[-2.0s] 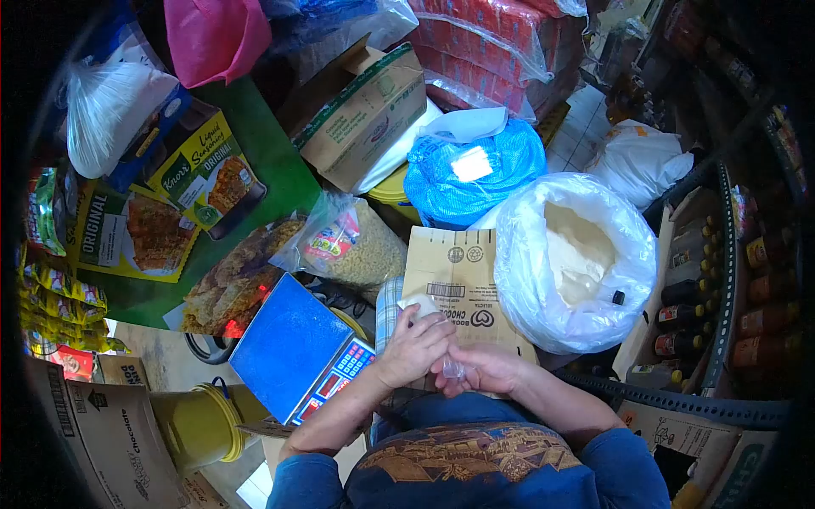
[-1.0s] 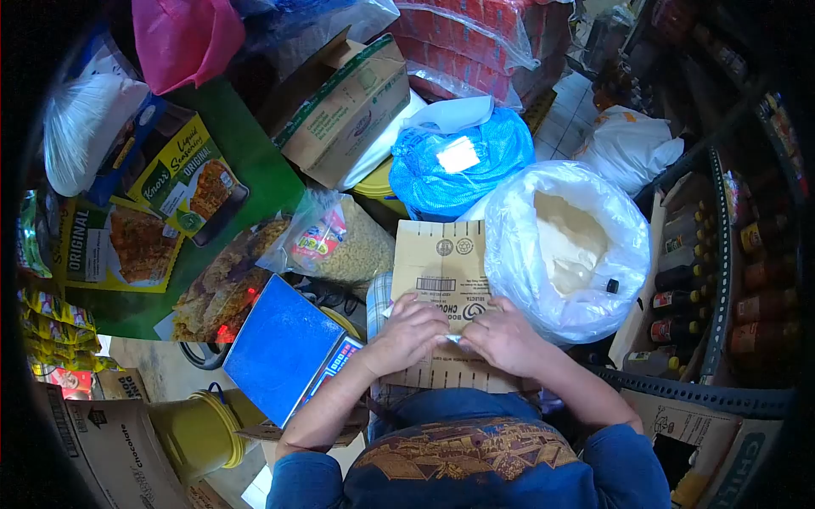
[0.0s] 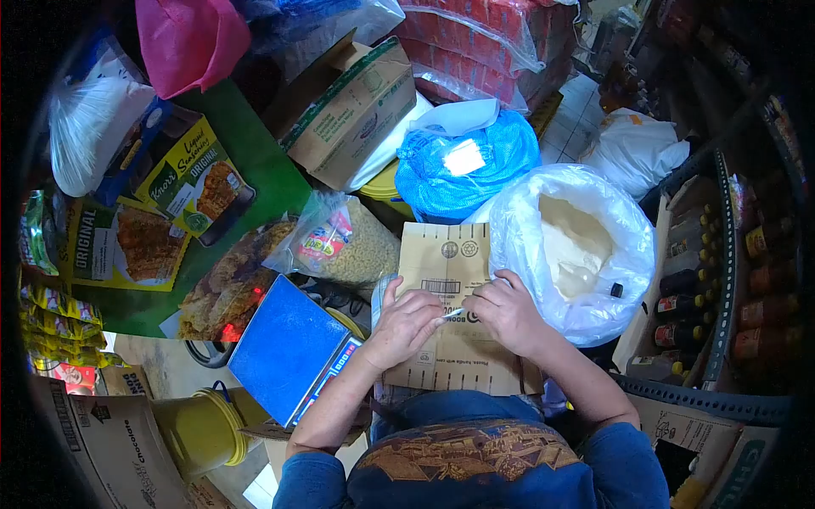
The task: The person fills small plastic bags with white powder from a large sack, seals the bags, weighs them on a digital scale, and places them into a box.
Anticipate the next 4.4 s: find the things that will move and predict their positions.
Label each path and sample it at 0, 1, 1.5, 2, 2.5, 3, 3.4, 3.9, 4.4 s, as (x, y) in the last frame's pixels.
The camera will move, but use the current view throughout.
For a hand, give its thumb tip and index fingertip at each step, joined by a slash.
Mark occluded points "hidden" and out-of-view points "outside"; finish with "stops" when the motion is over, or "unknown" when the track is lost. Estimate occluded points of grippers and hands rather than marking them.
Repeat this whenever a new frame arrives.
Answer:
small clear plastic bag of powder: (436, 316) (434, 329) (432, 332) (420, 321) (430, 316) (430, 335) (431, 334) (432, 336) (442, 337)
left hand: (440, 321)/(441, 317) (438, 327)/(444, 320) (427, 332)/(429, 323) (417, 308)/(419, 298) (423, 310)/(423, 304) (427, 322)/(432, 320) (424, 313)/(430, 310) (424, 312)/(427, 306) (448, 331)/(447, 324)
right hand: (479, 315)/(471, 307) (452, 317)/(449, 310) (436, 319)/(437, 325) (427, 320)/(428, 313) (436, 310)/(440, 308) (443, 322)/(445, 316) (442, 325)/(444, 316) (439, 324)/(441, 320) (459, 314)/(457, 310)

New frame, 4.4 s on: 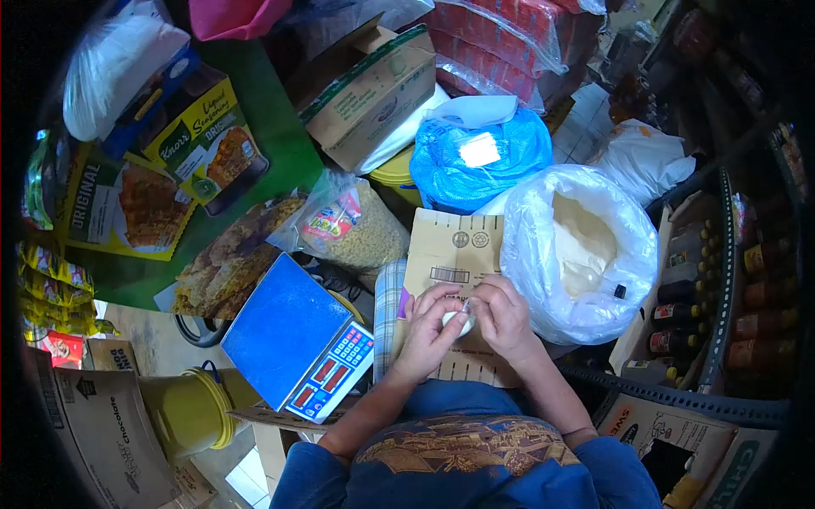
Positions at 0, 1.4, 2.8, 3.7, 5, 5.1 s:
small clear plastic bag of powder: (457, 322) (302, 442) hidden hidden hidden hidden
left hand: (462, 317)/(461, 310) (312, 449)/(298, 445) (366, 304)/(365, 290) (458, 128)/(454, 118) (478, 223)/(507, 242) (475, 222)/(502, 243)
right hand: (476, 300)/(476, 295) (575, 503)/(617, 505) (453, 317)/(460, 260) (515, 302)/(512, 283) (545, 260)/(541, 256) (543, 269)/(540, 266)

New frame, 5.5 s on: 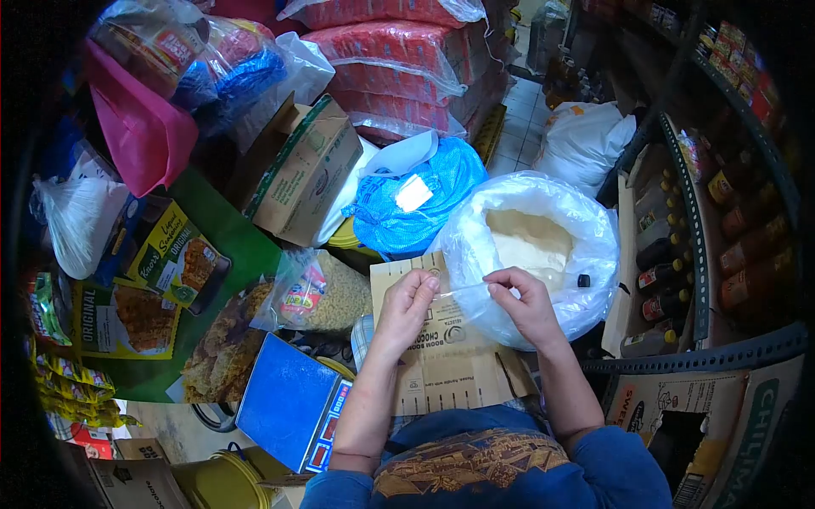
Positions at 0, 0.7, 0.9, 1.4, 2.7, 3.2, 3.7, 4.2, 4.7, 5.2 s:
small clear plastic bag of powder: (461, 300) (446, 288) (460, 306) (440, 290) (381, 323) (385, 309) (426, 301) (536, 281) (513, 246) (512, 250)
cut plastic bottle scoop with black cap: (553, 279) (553, 279) (553, 279) (553, 279) (539, 273) (508, 244) (507, 232) (544, 235) (551, 238) (543, 236)
left hand: (437, 283)/(438, 290) (461, 307)/(456, 306) (467, 313)/(460, 316) (425, 286)/(418, 285) (371, 345)/(376, 334) (383, 336)/(390, 321) (411, 323)/(425, 308) (517, 283)/(532, 275) (515, 236)/(526, 220) (518, 245)/(526, 216)
right hand: (491, 290)/(487, 280) (465, 304)/(464, 299) (472, 297)/(472, 297) (447, 321)/(447, 322) (547, 283)/(558, 264) (507, 255)/(523, 245) (506, 241)/(522, 231) (553, 253)/(566, 230) (560, 255)/(564, 226) (555, 250)/(554, 226)

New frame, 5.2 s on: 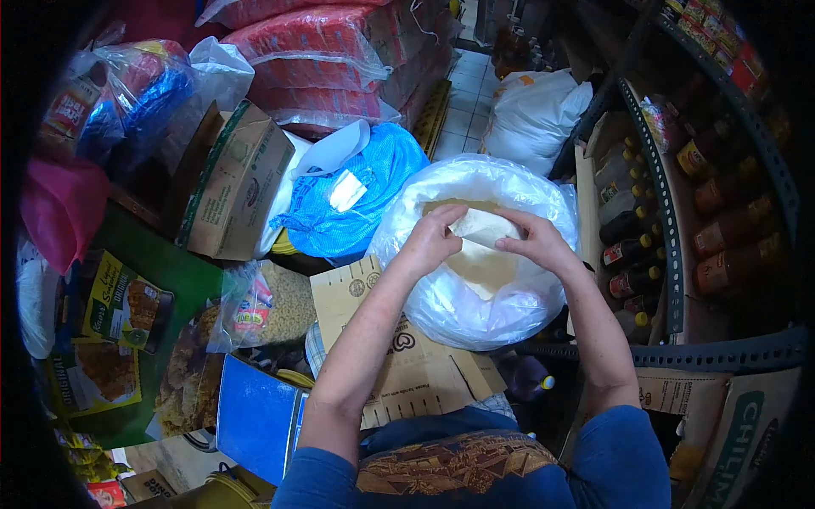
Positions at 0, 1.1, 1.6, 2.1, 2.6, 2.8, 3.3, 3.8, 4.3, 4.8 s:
small clear plastic bag of powder: (451, 248) (467, 243) (466, 231) (472, 229) (446, 228) (437, 212) (438, 213) (455, 230) (470, 236) (469, 232)
cut plastic bottle scoop with black cap: (486, 229) (515, 209) (511, 171) (531, 159) (497, 244) (487, 251) (476, 253) (514, 190) (526, 182) (518, 181)
left hand: (457, 242)/(464, 207) (474, 220)/(477, 197) (475, 203)/(476, 164) (487, 186)/(489, 146) (437, 200)/(448, 181) (430, 182)/(445, 158) (436, 181)/(447, 156) (467, 203)/(474, 174) (485, 202)/(493, 177) (485, 199)/(497, 175)
right hand: (499, 245)/(498, 216) (504, 213)/(500, 206) (505, 182)/(497, 180) (530, 156)/(511, 150) (504, 247)/(503, 240) (485, 263)/(483, 247) (476, 265)/(470, 238) (529, 201)/(526, 172) (522, 189)/(511, 171) (524, 175)/(509, 168)

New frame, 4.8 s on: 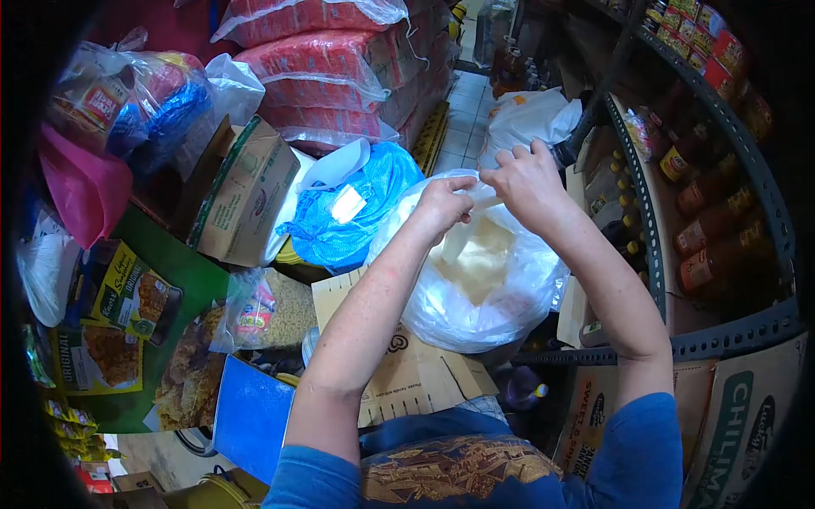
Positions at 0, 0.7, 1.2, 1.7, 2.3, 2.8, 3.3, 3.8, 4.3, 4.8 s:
small clear plastic bag of powder: (456, 237) (428, 225) (431, 229) (436, 234) (441, 238) (464, 249) (456, 236) (318, 223) (191, 396) (234, 420)
cut plastic bottle scoop with black cap: (497, 188) (472, 270) (488, 194) (495, 173) (462, 262) (462, 262) (487, 274) (482, 279) (470, 294) (474, 288)
left hand: (469, 206)/(481, 186) (436, 198)/(443, 173) (439, 204)/(446, 178) (444, 203)/(451, 180) (445, 211)/(452, 190) (458, 212)/(440, 218) (467, 182)/(452, 203) (266, 186)/(285, 193) (166, 395)/(175, 393) (221, 401)/(227, 400)
right hand: (502, 183)/(489, 178) (470, 283)/(462, 268) (507, 202)/(499, 178) (505, 173)/(489, 154) (467, 220)/(458, 207) (486, 232)/(484, 228) (500, 280)/(506, 273) (490, 282)/(484, 258) (479, 286)/(478, 269) (488, 292)/(487, 274)

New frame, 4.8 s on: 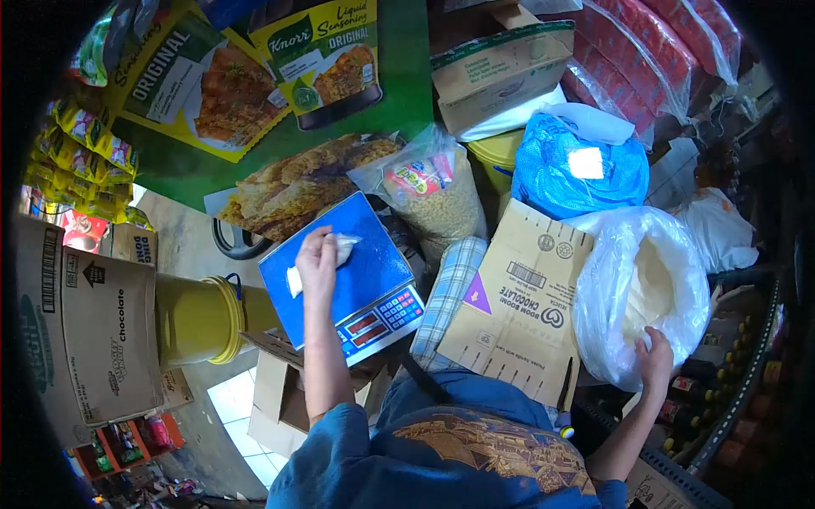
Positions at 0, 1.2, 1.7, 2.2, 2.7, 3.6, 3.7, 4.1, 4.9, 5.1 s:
small clear plastic bag of powder: (323, 263) (326, 265) (326, 265) (326, 264) (317, 265) (578, 254) (596, 281) (567, 305) (537, 274) (544, 280)
left hand: (330, 237)/(335, 240) (498, 288)/(489, 252) (503, 302)/(507, 272) (364, 232)/(348, 227) (357, 238)/(353, 235) (585, 233)/(584, 225) (610, 262)/(606, 255) (598, 283)/(590, 278) (553, 317)/(557, 283) (553, 320)/(556, 286)
right hand: (642, 340)/(650, 326) (653, 357)/(670, 330) (638, 340)/(661, 312) (683, 339)/(703, 313) (740, 391)/(751, 363) (618, 326)/(647, 279) (609, 319)/(631, 287) (602, 317)/(608, 314) (689, 309)/(691, 300) (666, 309)/(677, 290)

